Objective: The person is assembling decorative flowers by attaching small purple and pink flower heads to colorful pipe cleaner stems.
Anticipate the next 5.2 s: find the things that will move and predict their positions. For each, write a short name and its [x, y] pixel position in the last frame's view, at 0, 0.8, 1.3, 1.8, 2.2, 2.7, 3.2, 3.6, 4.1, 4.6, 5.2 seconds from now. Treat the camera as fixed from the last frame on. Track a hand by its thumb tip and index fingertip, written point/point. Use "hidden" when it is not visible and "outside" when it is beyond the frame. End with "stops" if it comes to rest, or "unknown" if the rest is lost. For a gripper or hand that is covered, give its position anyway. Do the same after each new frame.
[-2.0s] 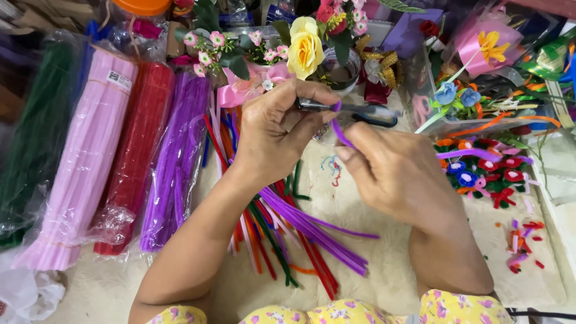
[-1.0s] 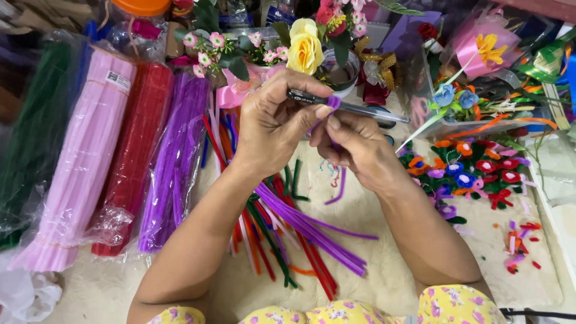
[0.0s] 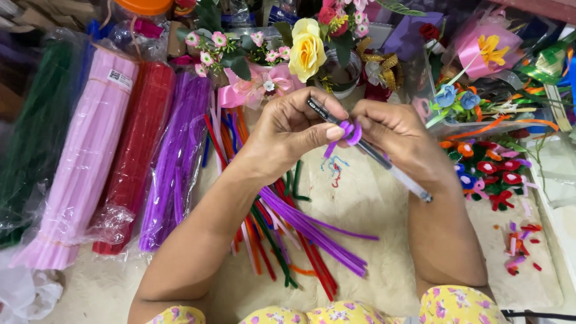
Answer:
black and clear pen: [369, 149] [343, 115] [357, 130] [309, 93] [358, 136] [357, 98] [369, 115] [374, 99] [365, 97] [367, 95] [357, 79]
purple pipe cleaner: [349, 132] [332, 111] [340, 117] [329, 102] [348, 124] [342, 94] [347, 114] [344, 106] [344, 109] [346, 109] [339, 100]
left hand: [341, 129]/[344, 115] [325, 106]/[320, 98] [329, 111]/[326, 99] [319, 98]/[315, 91] [332, 117]/[329, 104] [323, 96]/[315, 85] [333, 116]/[345, 97] [330, 118]/[342, 88] [334, 120]/[351, 84] [338, 119]/[350, 84] [331, 106]/[338, 85]
right hand: [356, 120]/[358, 139] [350, 139]/[363, 150] [353, 113]/[343, 130] [341, 139]/[350, 143] [367, 116]/[366, 135] [351, 109]/[338, 130] [348, 121]/[340, 144] [364, 108]/[359, 101] [353, 108]/[354, 92] [356, 106]/[359, 97] [358, 101]/[354, 96]

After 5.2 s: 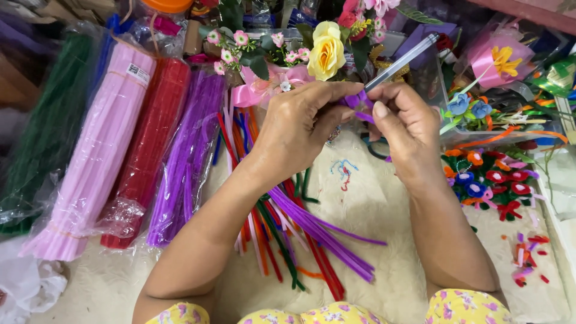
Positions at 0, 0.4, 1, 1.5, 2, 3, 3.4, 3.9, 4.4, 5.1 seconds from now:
black and clear pen: [378, 81] [370, 79] [370, 92] [379, 161] [350, 131] [365, 101] [374, 89] [379, 99] [348, 108] [367, 140]
purple pipe cleaner: [357, 103] [354, 102] [357, 113] [354, 138] [362, 113] [359, 108] [354, 99] [352, 93] [366, 115] [375, 179]
left hand: [350, 107]/[359, 86] [350, 114]/[356, 84] [362, 130]/[365, 113] [341, 128]/[366, 133] [364, 125]/[359, 107] [367, 122]/[370, 94] [357, 111]/[362, 88] [346, 99]/[356, 78] [363, 120]/[371, 106] [371, 167]/[372, 179]
right hand: [375, 104]/[371, 99] [361, 119]/[364, 105] [369, 127]/[374, 124] [360, 133]/[358, 135] [375, 115]/[373, 125] [370, 115]/[371, 118] [378, 125]/[378, 108] [406, 106]/[402, 113] [380, 116]/[383, 125] [358, 141]/[353, 132]

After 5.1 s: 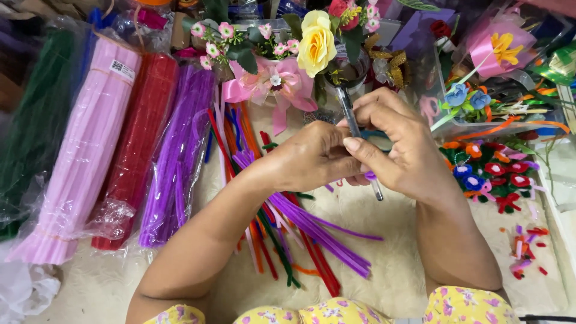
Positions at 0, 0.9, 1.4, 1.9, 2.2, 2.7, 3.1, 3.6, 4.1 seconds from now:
black and clear pen: [356, 137] [465, 98] [380, 147] [340, 136] stops
purple pipe cleaner: [368, 176] [358, 144] [342, 122] [343, 99] [347, 114] [347, 106] [335, 94] [345, 102] [370, 115]
left hand: [364, 163]/[366, 176] [363, 154]/[368, 148] [341, 123]/[354, 112] [335, 102]/[348, 86] [349, 119]/[353, 101] [348, 110]/[349, 91] [331, 94]/[332, 73] [334, 106]/[339, 90] [352, 116]/[359, 106]
right hand: [349, 137]/[345, 127] [445, 96]/[437, 90] [376, 120]/[377, 120] [363, 105]/[359, 104] [363, 105]/[361, 113] [363, 110]/[355, 108] [359, 104]/[344, 95] [377, 86]/[360, 72] [413, 81]/[453, 25]

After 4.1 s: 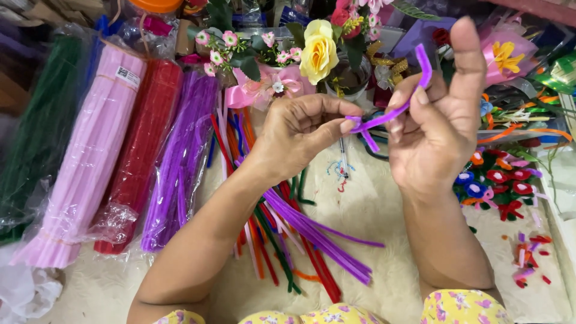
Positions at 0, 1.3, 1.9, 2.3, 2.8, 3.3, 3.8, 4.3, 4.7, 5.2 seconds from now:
purple pipe cleaner: [371, 122] [358, 119] [367, 120] [370, 122] [366, 121] [363, 119] [359, 122] [355, 115] [357, 111] [343, 144]
left hand: [353, 124]/[360, 113] [346, 117]/[358, 104] [352, 127]/[355, 100] [359, 131]/[358, 112] [352, 120]/[356, 103] [354, 121]/[357, 104] [359, 127]/[349, 117] [333, 107]/[326, 106] [313, 95]/[302, 95] [319, 168]/[341, 133]
right hand: [413, 90]/[453, 35] [380, 112]/[378, 118] [392, 120]/[389, 120] [390, 124]/[387, 122] [377, 121]/[373, 113] [365, 119]/[362, 125] [365, 122]/[353, 120] [366, 113]/[363, 126] [371, 107]/[369, 124] [350, 143]/[358, 156]

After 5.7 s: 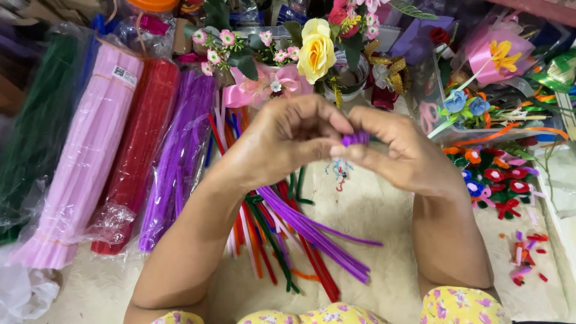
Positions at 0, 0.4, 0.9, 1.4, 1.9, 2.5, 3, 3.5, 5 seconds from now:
purple pipe cleaner: [355, 139] [349, 123] [343, 114] [338, 109] [338, 113] [336, 114] [331, 110] hidden [348, 122]
left hand: [345, 149]/[348, 134] [347, 146]/[362, 105] [341, 128]/[350, 107] [333, 111]/[342, 103] [333, 114]/[343, 110] [345, 128]/[345, 105] [334, 109]/[336, 105] [337, 127]/[353, 125] [348, 127]/[359, 110]
right hand: [349, 152]/[345, 142] [360, 126]/[364, 140] [354, 126]/[339, 118] [349, 126]/[345, 115] [338, 127]/[340, 109] [354, 117]/[351, 125] [346, 115]/[347, 116] [357, 135]/[351, 142] [365, 123]/[360, 125]

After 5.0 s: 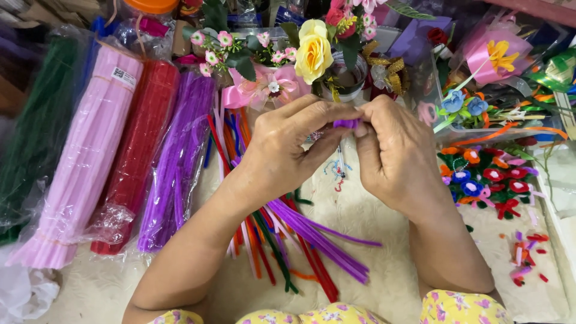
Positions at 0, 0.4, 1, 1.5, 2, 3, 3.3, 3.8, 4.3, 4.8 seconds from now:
purple pipe cleaner: [346, 123] [333, 132] [345, 116] [339, 122] [343, 126] [347, 122] [343, 102] [350, 116] [350, 110] [347, 121]
left hand: [346, 128]/[356, 111] [339, 128]/[335, 129] [342, 121]/[337, 116] [331, 127]/[340, 118] [333, 133]/[334, 129] [340, 121]/[338, 127] [336, 107]/[327, 117] [340, 124]/[335, 130] [349, 124]/[341, 100] [349, 132]/[348, 122]
right hand: [363, 124]/[358, 126] [355, 132]/[350, 128] [358, 119]/[355, 120] [355, 123]/[354, 123] [354, 126]/[351, 123] [351, 125]/[342, 119] [352, 123]/[360, 111] [366, 113]/[360, 120] [368, 115]/[366, 116] [361, 120]/[363, 125]

